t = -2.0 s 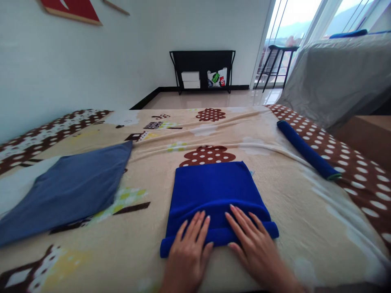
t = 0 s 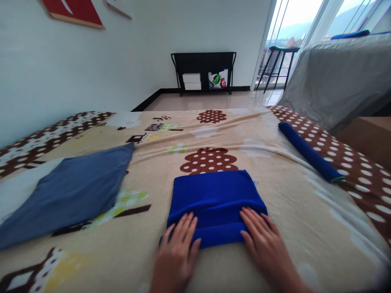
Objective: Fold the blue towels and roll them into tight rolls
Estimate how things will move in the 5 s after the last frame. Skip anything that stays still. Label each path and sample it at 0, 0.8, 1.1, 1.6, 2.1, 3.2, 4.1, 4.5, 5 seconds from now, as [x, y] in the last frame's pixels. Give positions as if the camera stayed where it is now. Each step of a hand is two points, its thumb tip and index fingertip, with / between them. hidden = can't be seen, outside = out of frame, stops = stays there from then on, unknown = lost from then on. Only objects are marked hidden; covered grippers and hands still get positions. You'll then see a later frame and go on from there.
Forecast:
royal blue towel with white tag: [216, 210] [216, 207] [218, 221] [215, 218] stops
left hand: [197, 240]/[201, 219] [168, 244]/[177, 234] [165, 255]/[176, 243] [183, 249]/[187, 231] [205, 246]/[209, 226] [176, 194]/[176, 193] [193, 206]/[198, 188] [153, 247]/[163, 227] [162, 248]/[176, 234]
right hand: [243, 234]/[238, 215] [273, 232]/[262, 222] [279, 243]/[269, 230] [254, 235]/[249, 216] [238, 237]/[235, 219] [245, 182]/[244, 181] [237, 200]/[230, 183] [270, 220]/[259, 204] [266, 229]/[253, 220]

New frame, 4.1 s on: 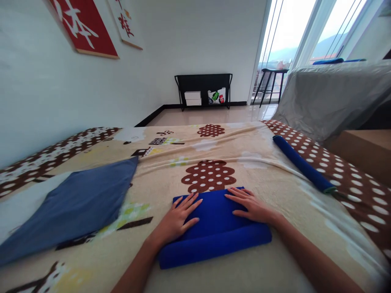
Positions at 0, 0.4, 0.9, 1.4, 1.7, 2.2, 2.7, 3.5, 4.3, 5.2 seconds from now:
royal blue towel with white tag: [215, 228] [214, 228] [214, 228] [213, 229] [213, 228] [212, 228] [212, 226] [212, 234] [211, 221] [213, 214]
left hand: [194, 218]/[199, 200] [156, 258]/[166, 237] [164, 260]/[178, 245] [201, 258]/[213, 238] [190, 263]/[199, 239] [172, 248]/[177, 228] [182, 237]/[184, 218] [174, 247]/[186, 233] [191, 226]/[197, 212] [186, 223]/[187, 210]
right hand: [236, 211]/[229, 195] [268, 231]/[257, 215] [264, 240]/[251, 231] [243, 256]/[224, 238] [251, 252]/[239, 232] [245, 244]/[243, 220] [242, 232]/[241, 211] [258, 243]/[243, 226] [238, 221]/[227, 204] [243, 217]/[238, 203]

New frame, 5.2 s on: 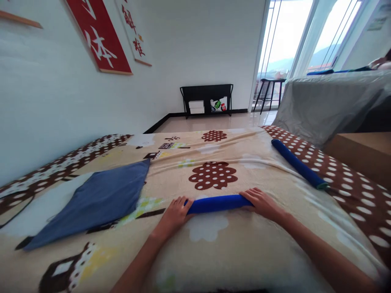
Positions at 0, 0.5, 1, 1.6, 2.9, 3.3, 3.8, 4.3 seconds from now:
royal blue towel with white tag: [218, 203] [244, 224] [246, 230] [327, 211] [286, 160] [283, 159] stops
grey-blue towel with lettering: [101, 198] [101, 198] [101, 198] [101, 198] hidden [94, 199] [140, 189] [189, 221]
left hand: [194, 212]/[195, 202] [241, 266]/[234, 235] [245, 266]/[242, 238] [300, 271]/[285, 223] unknown
right hand: [243, 207]/[239, 196] [244, 220]/[245, 188] [250, 233]/[252, 202] [334, 192]/[321, 165] [299, 178]/[294, 170] [303, 188]/[301, 171] [272, 208]/[262, 192] [234, 265]/[223, 246]

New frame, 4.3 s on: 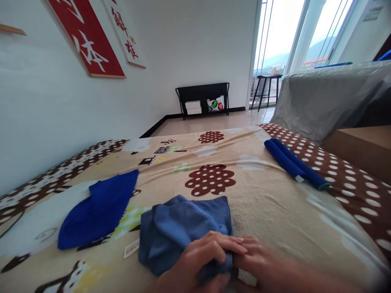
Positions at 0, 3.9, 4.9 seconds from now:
grey-blue towel with lettering: [185, 232] [221, 224] [210, 218]
left hand: [226, 282]/[225, 276] [146, 196]/[146, 192] [151, 183]/[148, 182]
right hand: [230, 292]/[218, 268] [299, 184]/[289, 182] [266, 167]/[268, 167]

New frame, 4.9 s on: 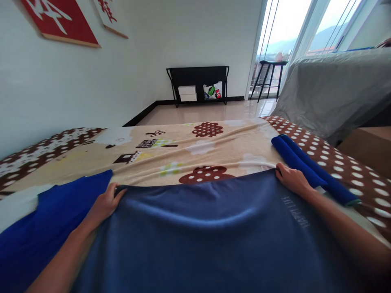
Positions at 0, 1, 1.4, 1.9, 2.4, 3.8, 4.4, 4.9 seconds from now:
grey-blue towel with lettering: [205, 238] [212, 250] [214, 247] [212, 251] stops
left hand: [127, 191]/[124, 189] [197, 184]/[195, 180] [199, 181]/[196, 178] [209, 197]/[216, 183] [214, 197]/[218, 183] [295, 186]/[292, 172] [291, 189]/[288, 176] [282, 187]/[278, 174]
right hand: [276, 172]/[277, 171] [223, 182]/[225, 176] [220, 177]/[222, 175] [213, 204]/[210, 188] outside [349, 283]/[344, 252] unknown

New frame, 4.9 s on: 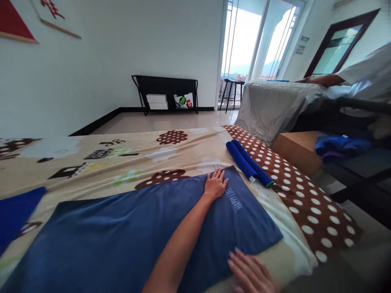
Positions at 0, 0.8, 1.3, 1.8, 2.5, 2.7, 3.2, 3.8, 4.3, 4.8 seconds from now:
left hand: [227, 183]/[225, 173] [111, 273]/[122, 244] outside outside outside outside outside/[144, 276] outside unknown
right hand: [233, 283]/[226, 262] [232, 265]/[223, 247] [106, 222]/[109, 206] [35, 245]/[47, 224] [61, 239]/[65, 222] [66, 240]/[66, 223] [97, 228]/[95, 214] [109, 219]/[108, 207] [34, 253]/[35, 235] [112, 218]/[110, 206]

